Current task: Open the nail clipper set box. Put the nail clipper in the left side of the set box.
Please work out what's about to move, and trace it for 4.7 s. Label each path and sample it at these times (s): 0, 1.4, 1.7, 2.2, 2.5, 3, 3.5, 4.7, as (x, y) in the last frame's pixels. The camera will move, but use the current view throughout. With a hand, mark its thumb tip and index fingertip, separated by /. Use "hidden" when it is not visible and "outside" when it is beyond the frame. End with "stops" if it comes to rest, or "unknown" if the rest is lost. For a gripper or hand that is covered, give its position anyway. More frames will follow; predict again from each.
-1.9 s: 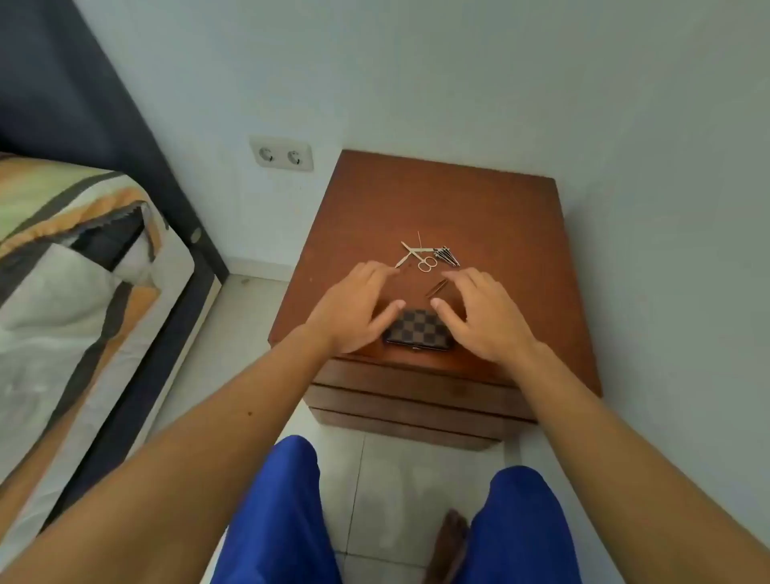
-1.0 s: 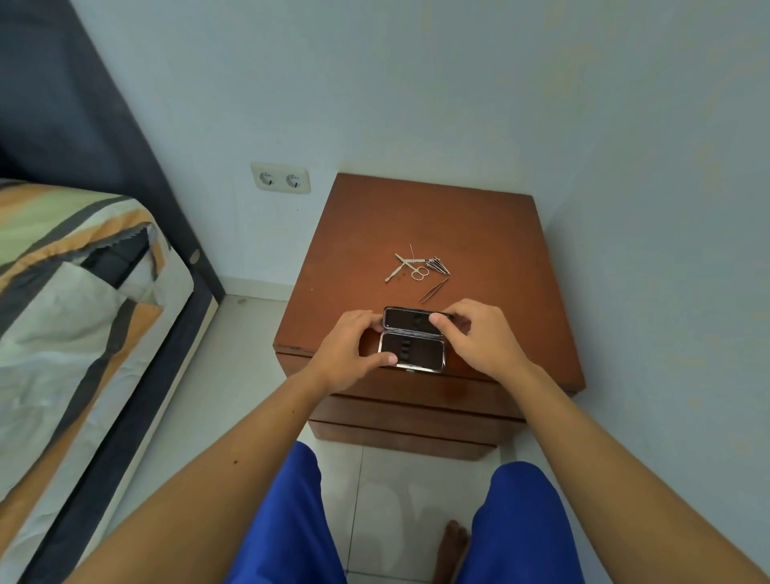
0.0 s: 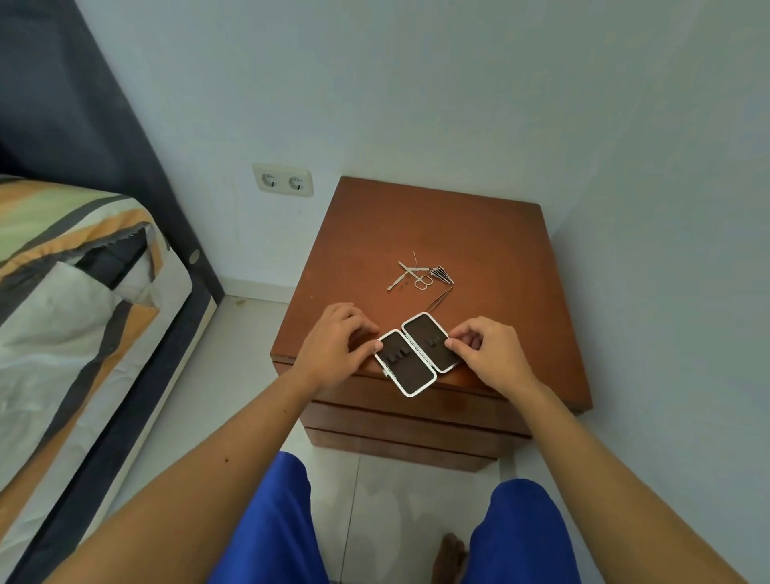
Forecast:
checkered manicure case: (417, 354) (404, 355) (403, 340) stops
silver nail clipper: (437, 276) (437, 276) (437, 276) (437, 276) (436, 274) (401, 285) (379, 329) (379, 332)
left hand: (379, 341)/(377, 330) (383, 385)/(377, 316) (384, 368)/(376, 304) stops
right hand: (449, 344)/(450, 341) (423, 394)/(436, 315) (419, 374)/(432, 306) (438, 275)/(437, 261) (428, 276)/(428, 270) (401, 275)/(402, 269) (378, 317)/(379, 311) (445, 279)/(444, 276)

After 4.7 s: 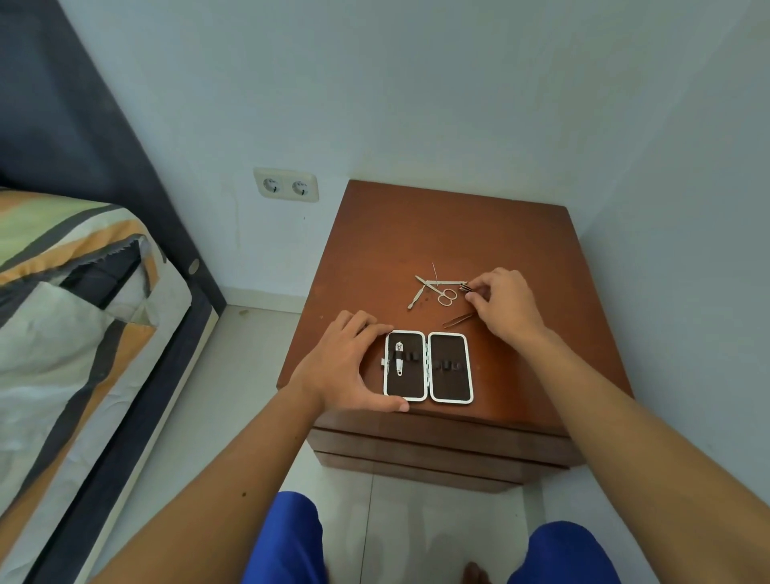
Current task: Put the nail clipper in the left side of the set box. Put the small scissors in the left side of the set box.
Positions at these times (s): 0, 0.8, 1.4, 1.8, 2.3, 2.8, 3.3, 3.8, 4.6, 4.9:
silver nail clipper: (469, 290) (414, 336) (417, 352) stops
small silver scissors: (439, 291) (439, 291) (439, 291) (439, 291) (439, 291) (438, 294) (438, 294) (436, 327) (415, 394) (414, 397)
right hand: (470, 294)/(468, 289) (413, 337)/(412, 321) (414, 367)/(416, 334) (413, 374)/(414, 344) (445, 325)/(444, 317) (439, 302)/(451, 291) (437, 307)/(450, 295) (443, 327)/(455, 330) (429, 390)/(432, 399) (426, 392)/(431, 404)

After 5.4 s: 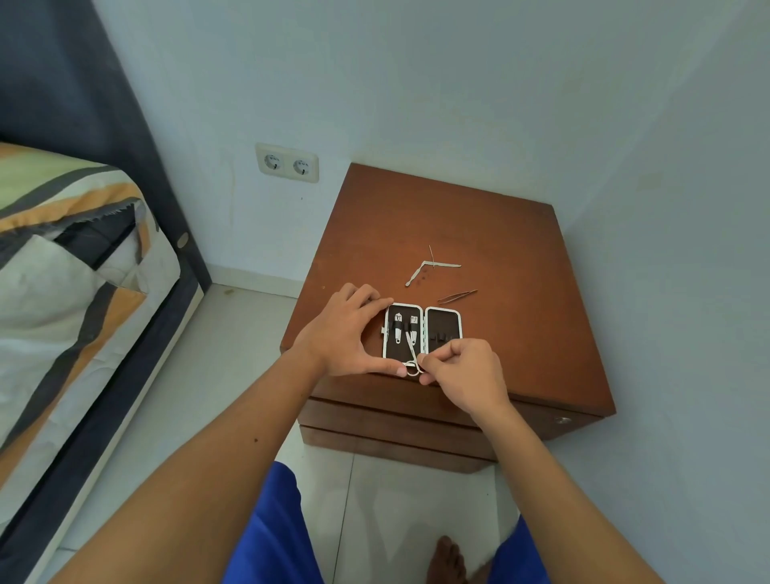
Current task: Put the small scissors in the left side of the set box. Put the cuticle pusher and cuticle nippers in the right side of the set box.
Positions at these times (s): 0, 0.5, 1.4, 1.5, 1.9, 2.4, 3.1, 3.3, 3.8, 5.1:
small silver scissors: (414, 356) (412, 352) (404, 334) stops
metal tweezers: (457, 296) (457, 296) (457, 296) (457, 296) (457, 296) (457, 296) (457, 296) (457, 296) (467, 295) (444, 320)
right hand: (424, 354)/(426, 369) (420, 365)/(416, 321) (405, 337)/(406, 308) (405, 336)/(406, 309) (405, 335)/(402, 301) (408, 340)/(412, 314) (392, 331)/(394, 305) (402, 315)/(405, 291) (463, 302)/(457, 297) (442, 324)/(439, 293)

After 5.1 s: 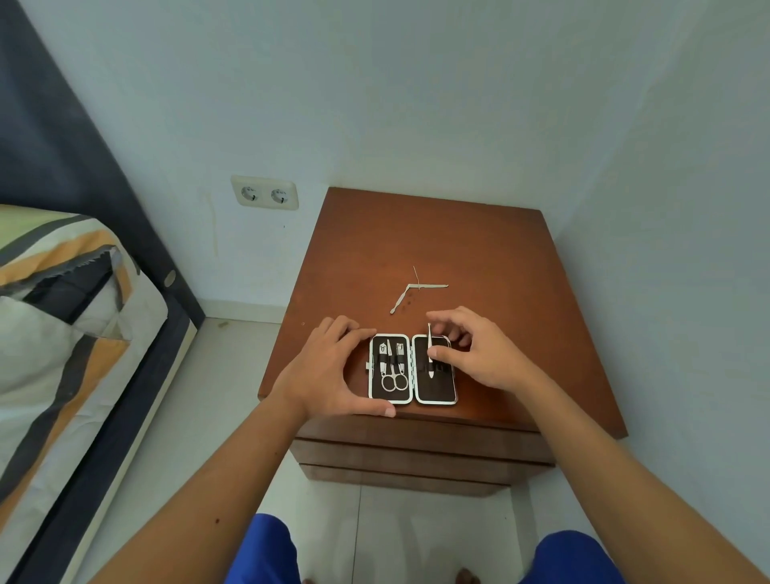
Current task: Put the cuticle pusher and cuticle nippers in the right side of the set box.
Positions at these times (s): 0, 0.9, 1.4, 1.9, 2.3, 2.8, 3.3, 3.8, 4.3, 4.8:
metal tweezers: (431, 350) (432, 368) stops
metal cuticle pusher: (399, 300) (399, 300) (399, 300) (401, 299) (400, 300) (414, 302) (447, 345) (444, 345) (446, 361) (447, 370)
right hand: (431, 353)/(425, 319) (429, 392)/(426, 344) (421, 300)/(416, 294) (399, 299)/(408, 280) (391, 300)/(405, 282) (412, 299)/(414, 282) (445, 341)/(441, 322) (442, 342)/(439, 321) (444, 378)/(444, 333) (447, 389)/(444, 347)

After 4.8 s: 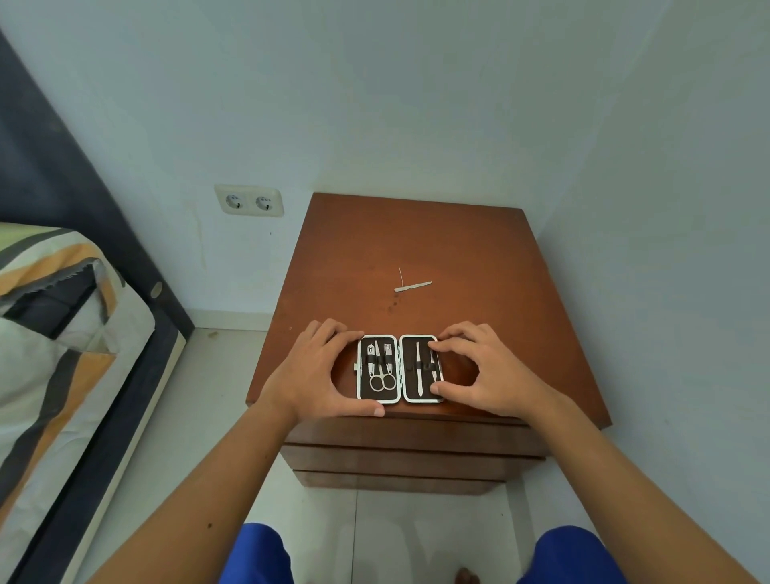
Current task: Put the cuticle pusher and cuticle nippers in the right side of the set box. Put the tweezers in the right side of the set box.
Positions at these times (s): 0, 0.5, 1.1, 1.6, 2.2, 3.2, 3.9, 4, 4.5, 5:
flat metal nail file: (413, 287) (413, 287) (418, 292) (416, 338) (407, 349) (410, 362) stops
right hand: (434, 386)/(431, 346) (432, 298)/(428, 289) (435, 293)/(434, 297) (432, 313)/(423, 323) (407, 332)/(396, 331) (407, 377)/(406, 350) (406, 289)/(413, 289) (407, 292)/(412, 291) (407, 285)/(412, 297) (411, 286)/(409, 301)

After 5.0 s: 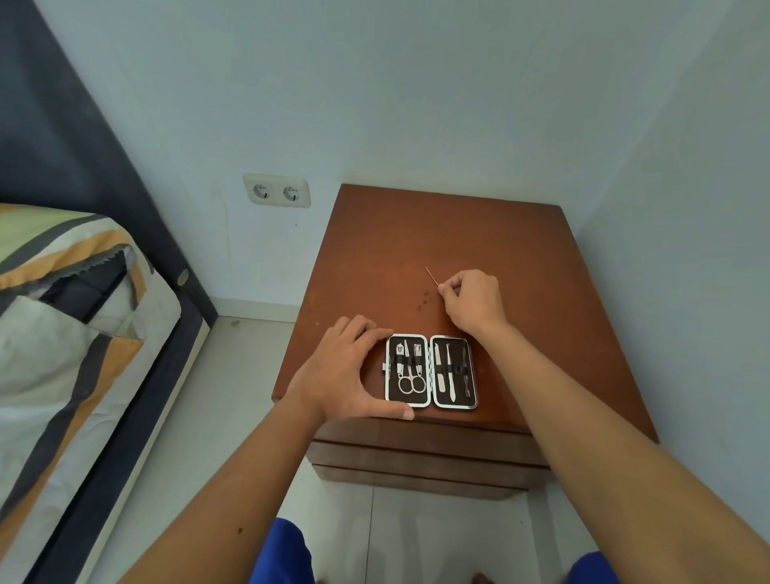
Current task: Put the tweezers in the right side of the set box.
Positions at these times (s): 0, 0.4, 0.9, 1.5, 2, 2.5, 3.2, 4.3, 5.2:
thin metal pick: (433, 278) (450, 291) (464, 338) (468, 328) (460, 340) (461, 355) (459, 374) (465, 373) (473, 387)
right hand: (442, 284)/(440, 300) (461, 306)/(466, 306) (482, 330)/(475, 330) (482, 318)/(472, 312) (466, 323)/(464, 318) (465, 334)/(461, 329) (467, 362)/(460, 350) (461, 386)/(456, 354) (472, 403)/(468, 377)

